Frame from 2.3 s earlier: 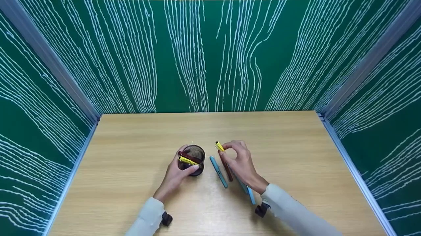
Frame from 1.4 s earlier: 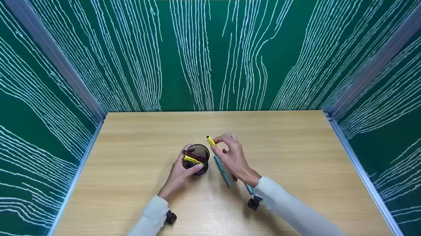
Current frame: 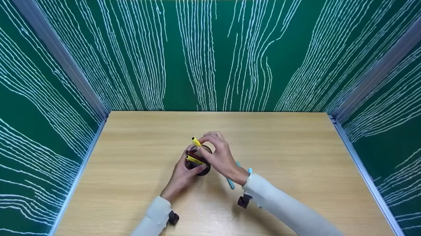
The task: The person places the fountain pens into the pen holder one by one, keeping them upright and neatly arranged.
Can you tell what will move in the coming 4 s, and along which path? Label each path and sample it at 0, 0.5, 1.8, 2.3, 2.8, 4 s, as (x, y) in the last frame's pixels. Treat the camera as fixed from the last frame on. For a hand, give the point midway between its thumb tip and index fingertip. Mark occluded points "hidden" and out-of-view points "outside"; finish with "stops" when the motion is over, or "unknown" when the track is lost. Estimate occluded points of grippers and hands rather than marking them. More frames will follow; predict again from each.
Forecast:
yellow fountain pen: (199, 144) (198, 150) (198, 157) stops
right hand: (206, 144) (205, 150) (212, 153) (222, 156) (233, 158) (258, 165)

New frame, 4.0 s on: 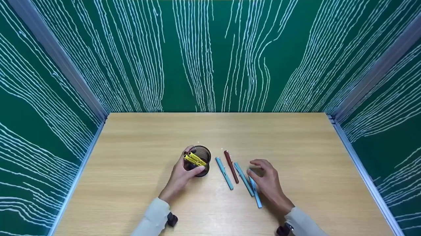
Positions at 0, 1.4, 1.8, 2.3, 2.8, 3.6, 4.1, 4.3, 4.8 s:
light blue fountain pen: (255, 191) (255, 189) (257, 188) (257, 181) (258, 182) (261, 174) (261, 170) (260, 169) (254, 164)
right hand: (257, 166) (259, 177) (260, 177) (261, 178) (262, 178) (265, 171) (265, 168) (264, 167) (260, 163)

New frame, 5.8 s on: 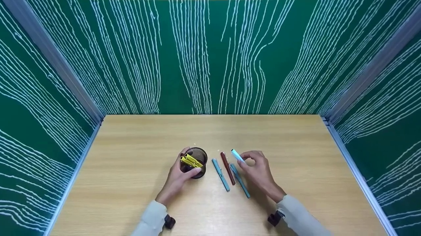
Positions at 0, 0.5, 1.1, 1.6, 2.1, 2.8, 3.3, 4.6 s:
light blue fountain pen: (240, 159) (232, 157) (225, 155) (221, 152) (214, 149) (208, 149) (205, 148) (199, 152)
right hand: (247, 159) (239, 157) (232, 156) (228, 153) (221, 150) (216, 149) (212, 148) (205, 151)

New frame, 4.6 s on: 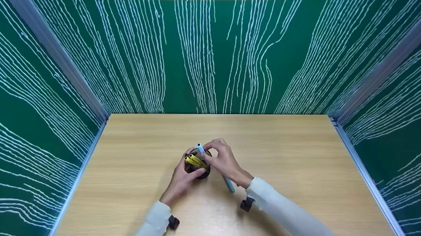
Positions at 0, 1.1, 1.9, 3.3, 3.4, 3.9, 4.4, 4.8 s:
teal blue fountain pen: (249, 191) (249, 191) (249, 191) (249, 191) (249, 191) (247, 181) stops
right hand: (210, 151) (228, 156) (243, 162) (250, 171) stops

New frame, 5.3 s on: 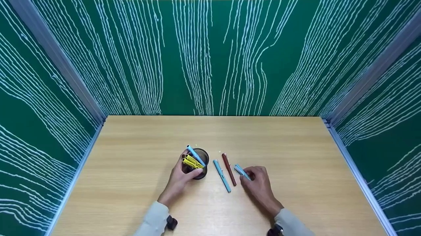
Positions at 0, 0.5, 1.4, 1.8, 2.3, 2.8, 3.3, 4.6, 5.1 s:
teal blue fountain pen: (245, 175) (250, 172) (246, 162) (243, 159) (240, 158) (236, 157) (229, 154) (218, 150) (213, 149)
right hand: (251, 173) (255, 169) (252, 161) (251, 159) (247, 157) (242, 157) (236, 154) (224, 150) (220, 149)

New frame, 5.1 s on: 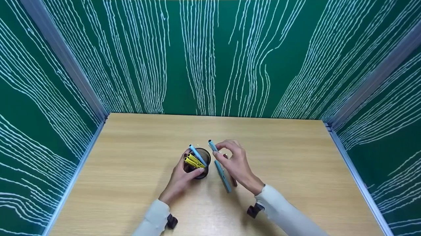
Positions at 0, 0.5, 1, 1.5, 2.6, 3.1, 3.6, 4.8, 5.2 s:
teal blue fountain pen: (215, 149) (208, 146) (204, 146) (199, 146) (197, 157) (194, 165) stops
right hand: (222, 149) (215, 146) (212, 146) (206, 147) (203, 156) (211, 156) (224, 158) (242, 166) (241, 166)

